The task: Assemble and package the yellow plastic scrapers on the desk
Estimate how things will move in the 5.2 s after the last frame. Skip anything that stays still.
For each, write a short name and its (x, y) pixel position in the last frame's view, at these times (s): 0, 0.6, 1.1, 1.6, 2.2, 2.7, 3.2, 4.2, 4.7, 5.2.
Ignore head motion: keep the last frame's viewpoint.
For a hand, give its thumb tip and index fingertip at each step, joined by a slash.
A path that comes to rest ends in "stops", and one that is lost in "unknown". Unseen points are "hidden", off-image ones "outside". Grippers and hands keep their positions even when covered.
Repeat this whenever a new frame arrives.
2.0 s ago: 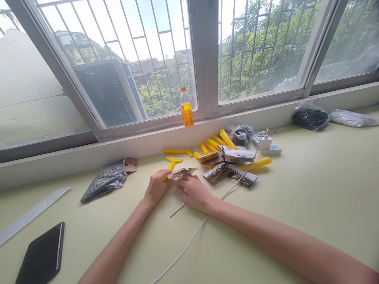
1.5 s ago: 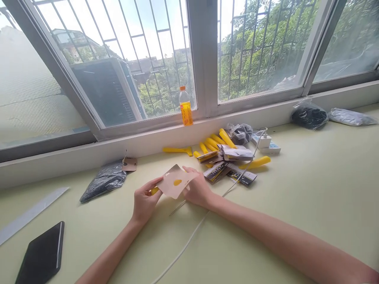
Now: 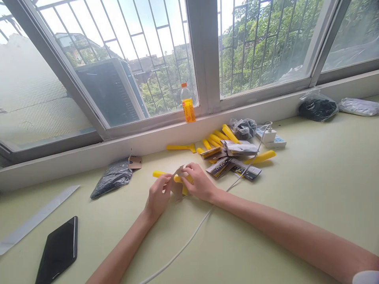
yellow plastic scraper: (173, 178) (170, 174) (166, 176) (163, 174) (163, 178) (161, 177) (159, 177) (164, 173) (165, 173) (170, 175)
folding cardboard packaging card: (178, 180) (178, 180) (182, 185) (181, 180) (185, 172) (184, 172) (182, 176) (173, 175) stops
left hand: (170, 181)/(171, 184) (169, 180)/(165, 184) (178, 188)/(178, 187) (173, 181)/(174, 182) (179, 188)/(183, 182) (179, 186)/(181, 185) (179, 187)/(179, 182) (172, 180)/(174, 178) (172, 181)/(174, 177) (168, 179)/(173, 173)
right hand: (182, 179)/(181, 176) (184, 176)/(184, 163) (188, 181)/(182, 184) (179, 194)/(176, 186) (185, 183)/(180, 185) (182, 185)/(181, 187) (180, 187)/(180, 192) (179, 192)/(175, 184) (184, 185)/(176, 186) (183, 183)/(173, 181)

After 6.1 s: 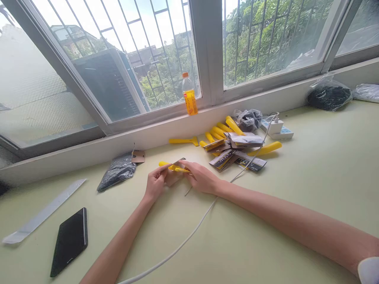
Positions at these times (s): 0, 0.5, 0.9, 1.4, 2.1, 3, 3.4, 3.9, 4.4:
left hand: (168, 169)/(172, 166) (177, 176)/(180, 168) (186, 182)/(179, 166) (187, 186)/(181, 168) (184, 181)/(179, 170) (184, 182)/(181, 172) (185, 182)/(183, 172) (182, 179)/(181, 172) (177, 175)/(176, 169)
right hand: (188, 174)/(178, 163) (192, 179)/(179, 163) (185, 182)/(176, 165) (186, 182)/(178, 162) (186, 177)/(184, 163) (186, 182)/(178, 169) (189, 179)/(177, 167) (187, 180)/(178, 171) (183, 184)/(174, 169)

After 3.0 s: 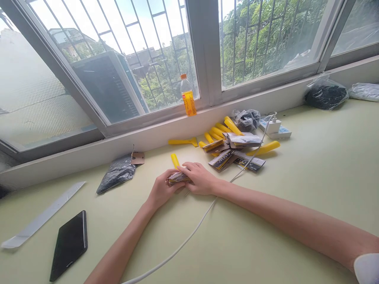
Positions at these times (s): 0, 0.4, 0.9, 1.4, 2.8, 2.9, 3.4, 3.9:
yellow plastic scraper: (176, 165) (177, 164) (177, 164) (176, 163) (185, 161) (185, 162) (188, 161) (183, 165)
folding cardboard packaging card: (178, 178) (178, 179) (177, 178) (175, 177) (187, 175) (186, 176) (188, 179) (191, 171)
left hand: (184, 183)/(181, 173) (185, 183)/(182, 173) (182, 180)/(181, 172) (177, 176)/(175, 170) (136, 162)/(115, 159) (134, 161)/(110, 160) (130, 161)/(127, 162) (126, 161)/(124, 160)
right hand: (186, 183)/(177, 170) (189, 180)/(177, 168) (187, 181)/(177, 172) (182, 185)/(174, 170) (191, 174)/(192, 176) (191, 174)/(193, 176) (193, 171)/(191, 172) (192, 138)/(191, 133)

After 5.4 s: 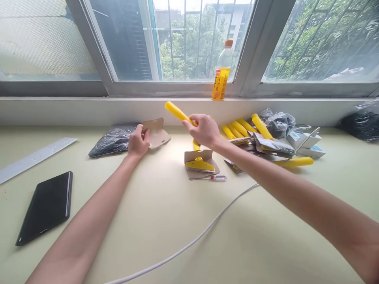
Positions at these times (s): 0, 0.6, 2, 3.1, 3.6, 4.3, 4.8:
yellow plastic scraper: (184, 118) (168, 148) (166, 153) (166, 154) (167, 153) (168, 154) (170, 154)
folding cardboard packaging card: (155, 133) (155, 144) (153, 140) (152, 142) (153, 142) (156, 146) (161, 149)
left hand: (149, 131)/(147, 132) (161, 149)/(153, 145) (151, 138)/(149, 137) (151, 138)/(150, 138) (152, 139)/(149, 138) (157, 142)/(154, 142) (162, 145)/(164, 140)
right hand: (184, 122)/(188, 128) (166, 182)/(166, 147) (174, 177)/(164, 161) (173, 177)/(166, 164) stops

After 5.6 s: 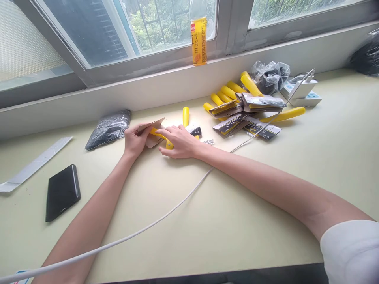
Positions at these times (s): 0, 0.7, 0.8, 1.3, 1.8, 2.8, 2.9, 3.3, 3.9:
folding cardboard packaging card: (151, 131) (147, 132) (147, 132) (146, 135) (147, 137) (148, 138) (148, 137) (152, 134) (153, 137)
left hand: (152, 128)/(153, 124) (148, 129)/(146, 126) (149, 129)/(147, 126) (152, 131)/(150, 129) (152, 134)/(149, 130) (155, 136)/(153, 131) (153, 135)/(151, 129) (151, 134)/(150, 127) (153, 134)/(152, 132)
right hand: (160, 148)/(157, 135) (160, 157)/(150, 138) (159, 156)/(150, 132) (158, 160)/(150, 132) (159, 162)/(150, 132) (158, 160)/(153, 132) (158, 163)/(152, 131) (159, 153)/(155, 131) (160, 146)/(160, 133)

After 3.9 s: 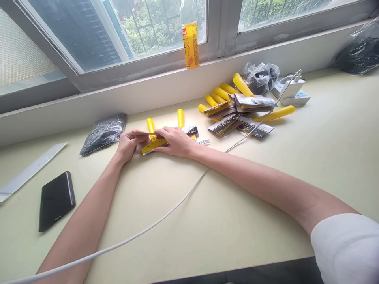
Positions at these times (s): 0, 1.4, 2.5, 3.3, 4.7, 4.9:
yellow plastic scraper: (153, 136) (157, 131) (157, 128) (158, 127) (158, 123) (160, 121)
folding cardboard packaging card: (149, 140) (153, 140) (151, 138) (151, 138) (178, 113) (182, 114)
left hand: (149, 137)/(148, 135) (150, 142)/(152, 136) (146, 140)/(149, 133) (147, 140)/(150, 133) (150, 135)/(143, 126) (146, 132)/(139, 128)
right hand: (156, 149)/(156, 136) (155, 142)/(165, 140) (160, 138)/(153, 134) (163, 137)/(154, 134) (178, 111)/(178, 114) (182, 111)/(181, 112)

